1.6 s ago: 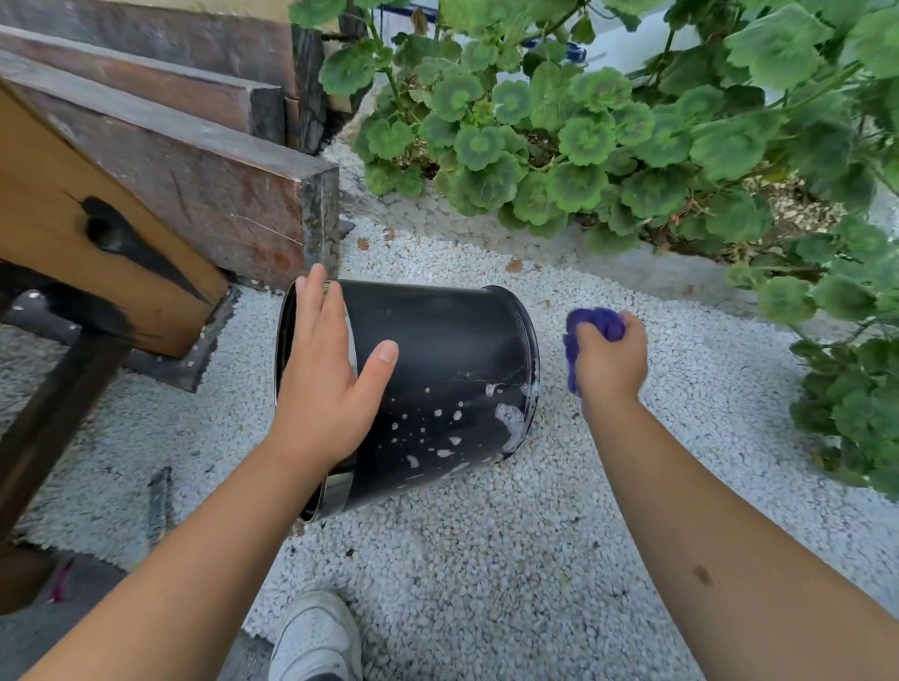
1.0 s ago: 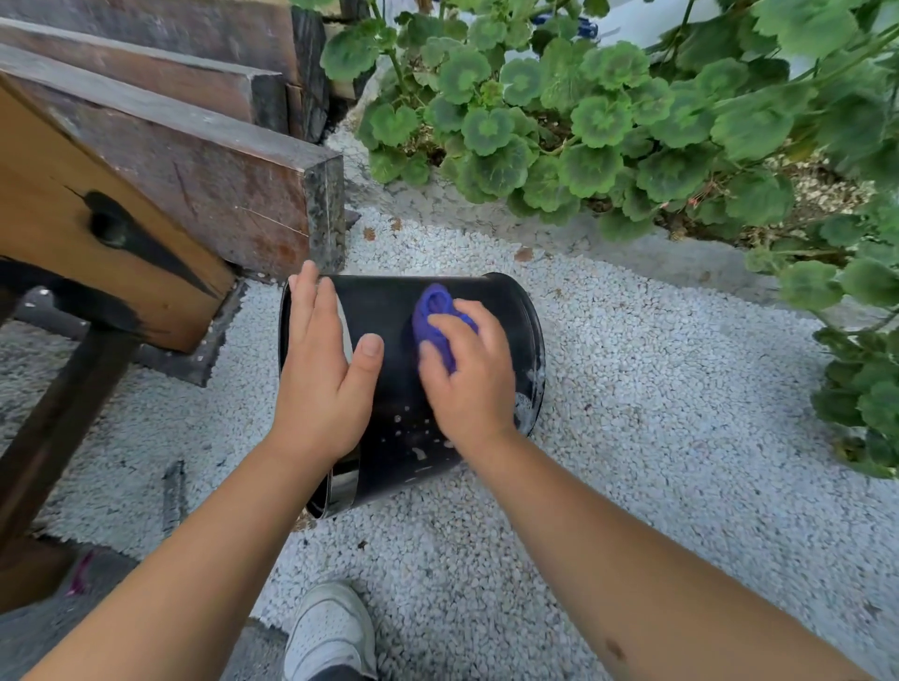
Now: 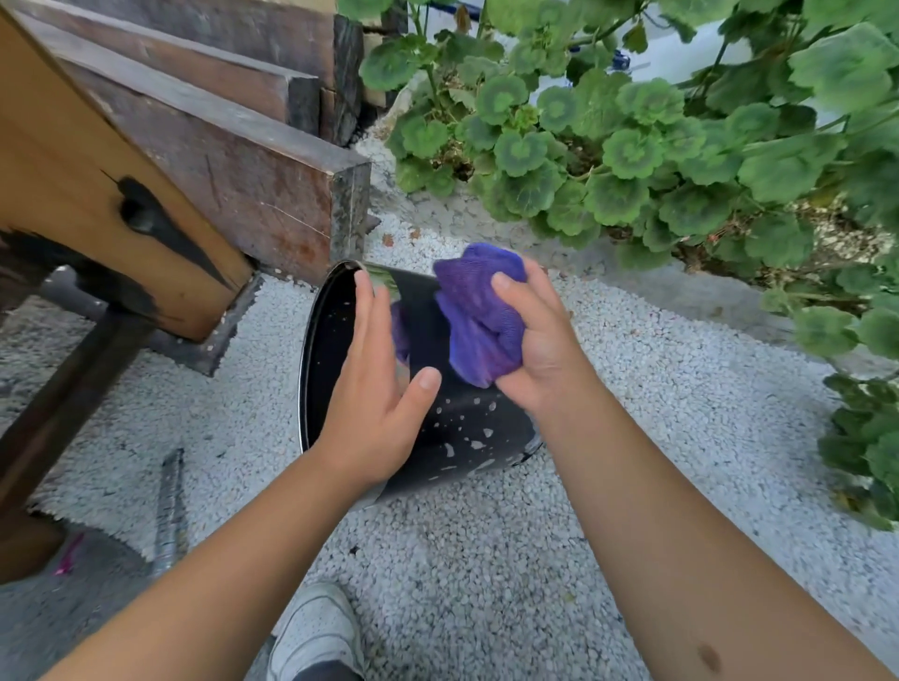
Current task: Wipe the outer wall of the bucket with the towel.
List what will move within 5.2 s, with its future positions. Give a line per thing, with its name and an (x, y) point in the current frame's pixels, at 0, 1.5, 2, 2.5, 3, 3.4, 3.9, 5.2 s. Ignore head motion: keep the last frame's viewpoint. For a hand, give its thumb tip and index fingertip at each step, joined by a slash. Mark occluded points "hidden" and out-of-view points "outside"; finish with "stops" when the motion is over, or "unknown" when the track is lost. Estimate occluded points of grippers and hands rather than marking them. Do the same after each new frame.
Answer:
black bucket with silver rim: (424, 379) (419, 376) (429, 375) (426, 379) (434, 376) (438, 380) (430, 380) (425, 424)
purple towel: (480, 312) (478, 326) (600, 329) (437, 334) (590, 367) (410, 310) (550, 356) (389, 353)
left hand: (439, 354)/(377, 280) (375, 333)/(326, 277) (408, 330)/(355, 266) (385, 331)/(340, 276) (424, 328)/(369, 262) (418, 325)/(385, 269) (408, 325)/(358, 264) (359, 349)/(349, 305)
right hand: (485, 284)/(486, 259) (471, 359)/(473, 324) (590, 337)/(604, 312) (438, 374)/(440, 331) (582, 378)/(591, 359) (403, 346)/(413, 302) (545, 372)/(559, 345) (397, 389)/(403, 341)

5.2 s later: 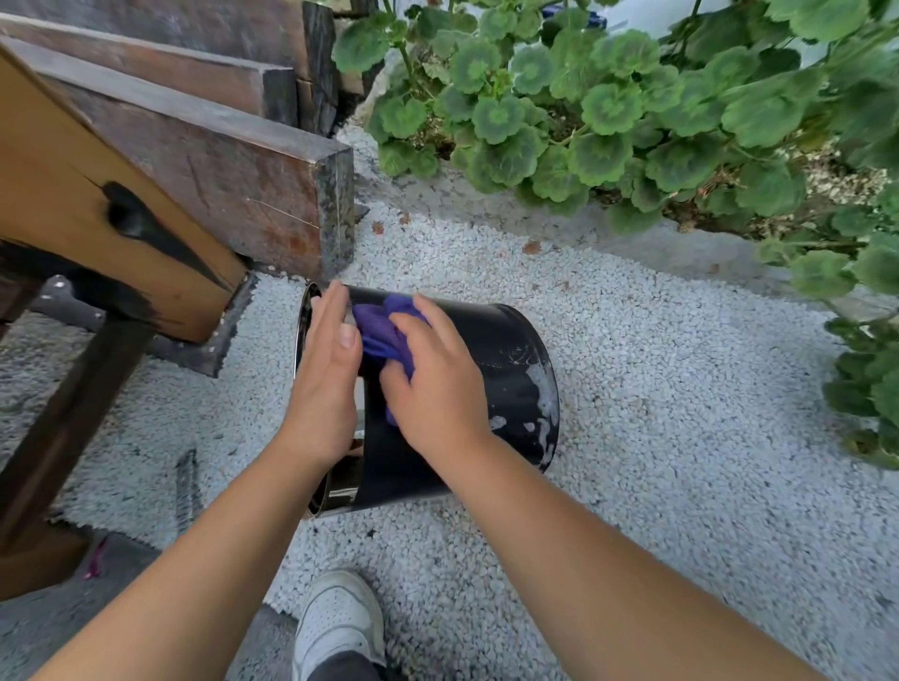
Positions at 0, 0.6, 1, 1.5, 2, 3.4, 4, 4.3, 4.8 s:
black bucket with silver rim: (426, 396) (428, 402) (433, 400) (432, 395) (435, 395) (412, 362) (421, 361) stops
purple towel: (385, 331) (522, 332) (524, 293) (423, 352) (546, 345) (437, 294) (400, 308) (432, 308) (552, 310)
left hand: (351, 323)/(341, 287) (335, 333)/(326, 296) (343, 331)/(331, 293) (348, 323)/(330, 291) (362, 333)/(344, 302) (345, 321)/(334, 289) (345, 321)/(339, 289) (338, 328)/(330, 291) (383, 328)/(379, 293)
right hand: (396, 366)/(398, 319) (532, 345)/(536, 310) (522, 301)/(521, 261) (427, 389)/(421, 352) (545, 358)/(553, 333) (432, 289)/(432, 270) (356, 335)/(371, 270) (396, 331)/(404, 307) (545, 320)/(546, 295)

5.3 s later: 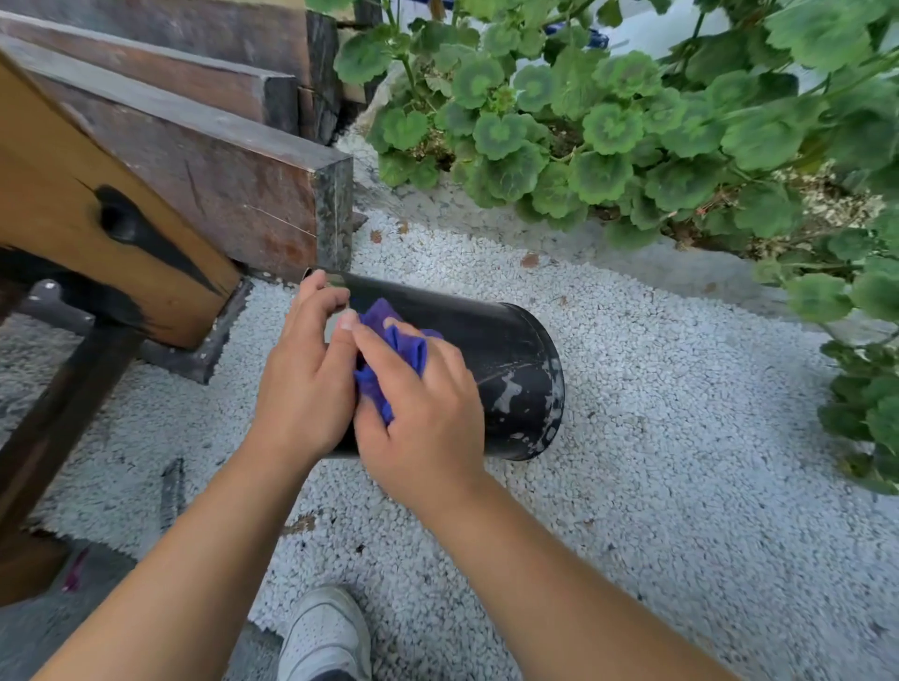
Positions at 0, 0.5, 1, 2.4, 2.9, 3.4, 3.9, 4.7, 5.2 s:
black bucket with silver rim: (428, 371) (412, 365) (417, 361) (423, 374) (405, 392) (421, 400) (399, 397) (422, 387) (443, 381)
purple towel: (389, 354) (496, 332) (625, 350) (564, 344) (541, 312) (452, 264) (452, 325) (478, 277) (599, 334)
left hand: (347, 317)/(352, 295) (312, 318)/(322, 288) (324, 307)/(335, 276) (403, 419)/(382, 318) (284, 262)/(313, 282) (318, 354)/(324, 293) (277, 337)/(295, 317) (419, 372)/(377, 285) (459, 345)/(408, 288)
right hand: (366, 381)/(360, 330) (489, 364)/(486, 328) (632, 351)/(628, 331) (554, 342)/(564, 329) (538, 294)/(537, 287) (439, 260)/(437, 237) (443, 365)/(440, 333) (462, 292)/(452, 270) (601, 333)/(593, 343)

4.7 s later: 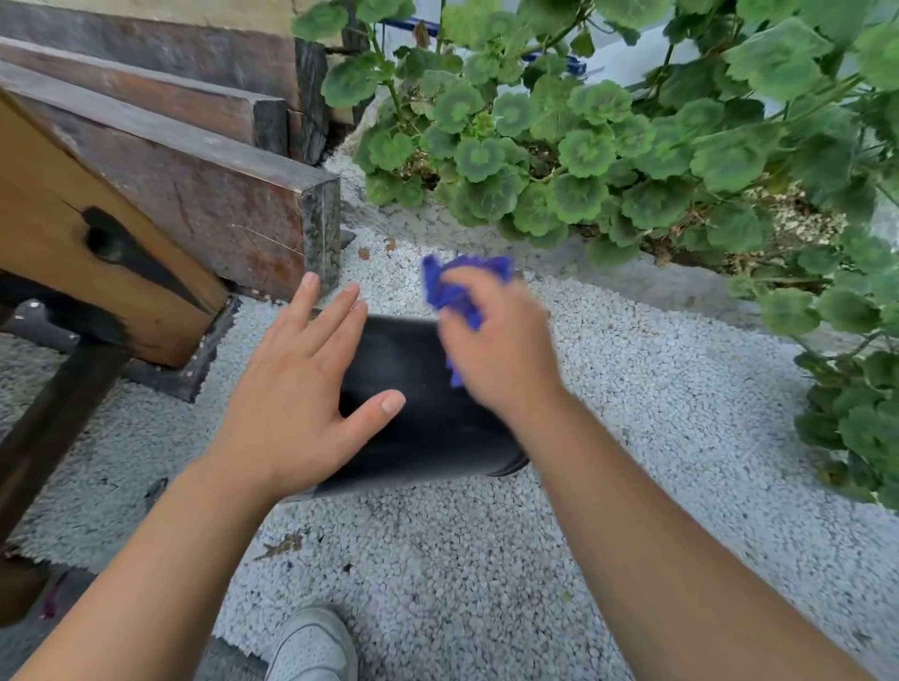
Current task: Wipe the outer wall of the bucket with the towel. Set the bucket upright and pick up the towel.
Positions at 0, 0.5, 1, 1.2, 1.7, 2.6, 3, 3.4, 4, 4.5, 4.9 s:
black bucket with silver rim: (405, 403) (425, 397) (429, 390) (428, 382) (419, 366) (420, 340) (423, 328) (438, 315) (457, 326) (492, 319) (433, 307)
purple towel: (459, 295) (580, 348) (443, 293) (547, 327) (558, 317) (543, 338) (502, 445) (406, 448) (553, 251) (633, 294) (555, 331)
left hand: (401, 389)/(360, 304) (440, 361)/(391, 306) (435, 311)/(415, 282) (419, 300)/(395, 266) (415, 392)/(388, 324) (415, 308)/(370, 237) (416, 279)/(379, 212) (446, 240)/(446, 198) (374, 384)/(321, 364) (379, 344)/(387, 360) (312, 327)/(320, 342)
right hand: (444, 310)/(433, 289) (582, 347)/(575, 357) (427, 331)/(420, 303) (528, 354)/(530, 329) (541, 326)/(546, 305) (524, 371)/(529, 336) (482, 460)/(489, 430) (427, 478)/(391, 438) (491, 239)/(548, 260) (611, 285)/(610, 309) (536, 318)/(534, 324)

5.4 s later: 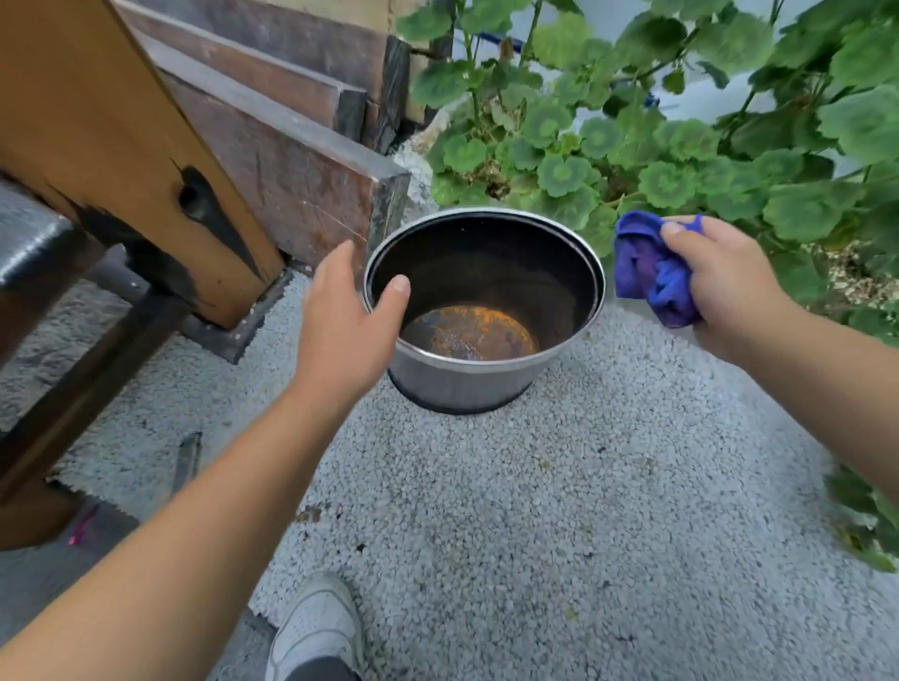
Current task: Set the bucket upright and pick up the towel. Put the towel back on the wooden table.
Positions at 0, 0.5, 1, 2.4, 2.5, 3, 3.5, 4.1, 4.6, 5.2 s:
purple towel: (657, 267) (502, 316) (484, 331) (507, 245) (513, 217) hidden hidden hidden hidden hidden
left hand: (398, 276)/(349, 241) (493, 284)/(515, 288) (434, 241)/(510, 261) (440, 148)/(422, 161) (402, 106)/(399, 101) unknown
right hand: (664, 229)/(653, 240) (520, 308)/(511, 234) (526, 411)/(529, 402) (585, 334)/(547, 288) (629, 302)/(594, 240) unknown

